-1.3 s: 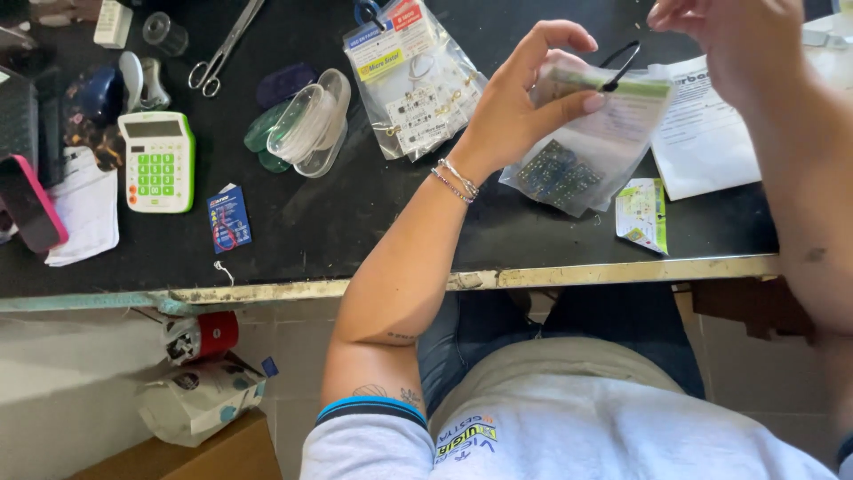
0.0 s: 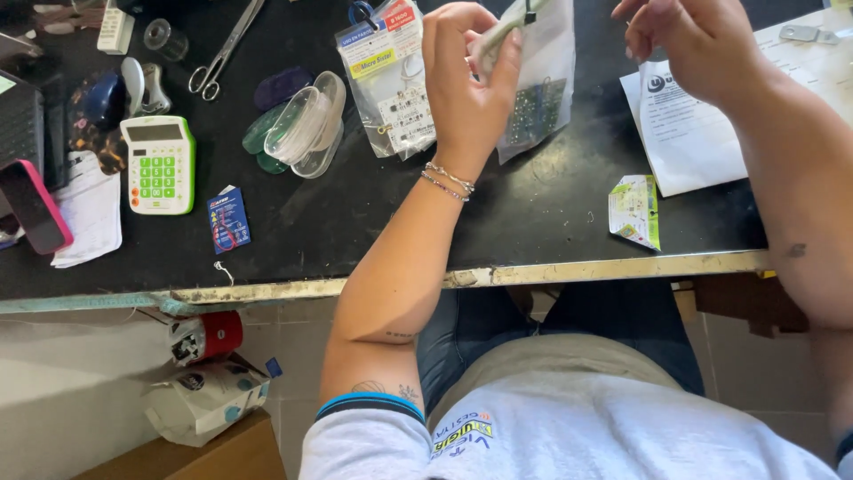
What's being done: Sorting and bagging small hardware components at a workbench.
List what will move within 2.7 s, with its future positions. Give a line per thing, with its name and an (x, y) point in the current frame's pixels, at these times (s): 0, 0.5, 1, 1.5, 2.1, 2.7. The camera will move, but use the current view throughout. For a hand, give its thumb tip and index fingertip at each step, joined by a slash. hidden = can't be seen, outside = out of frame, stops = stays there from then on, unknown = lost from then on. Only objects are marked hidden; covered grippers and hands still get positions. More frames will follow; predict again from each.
bundle of clear parts bags with black zip tie: (536, 77) (543, 84) (567, 106) (570, 90) (574, 120) (583, 82)
left hand: (512, 37)/(496, 28) (485, 45)/(469, 15) (553, 66)/(539, 39) (662, 253)/(643, 179) (566, 132)/(556, 135) (581, 48)/(546, 3)
right hand: outside/(625, 21) outside/(619, 1) (586, 83)/(594, 60) (598, 69)/(609, 49) (582, 104)/(598, 78) (606, 37)/(628, 5)

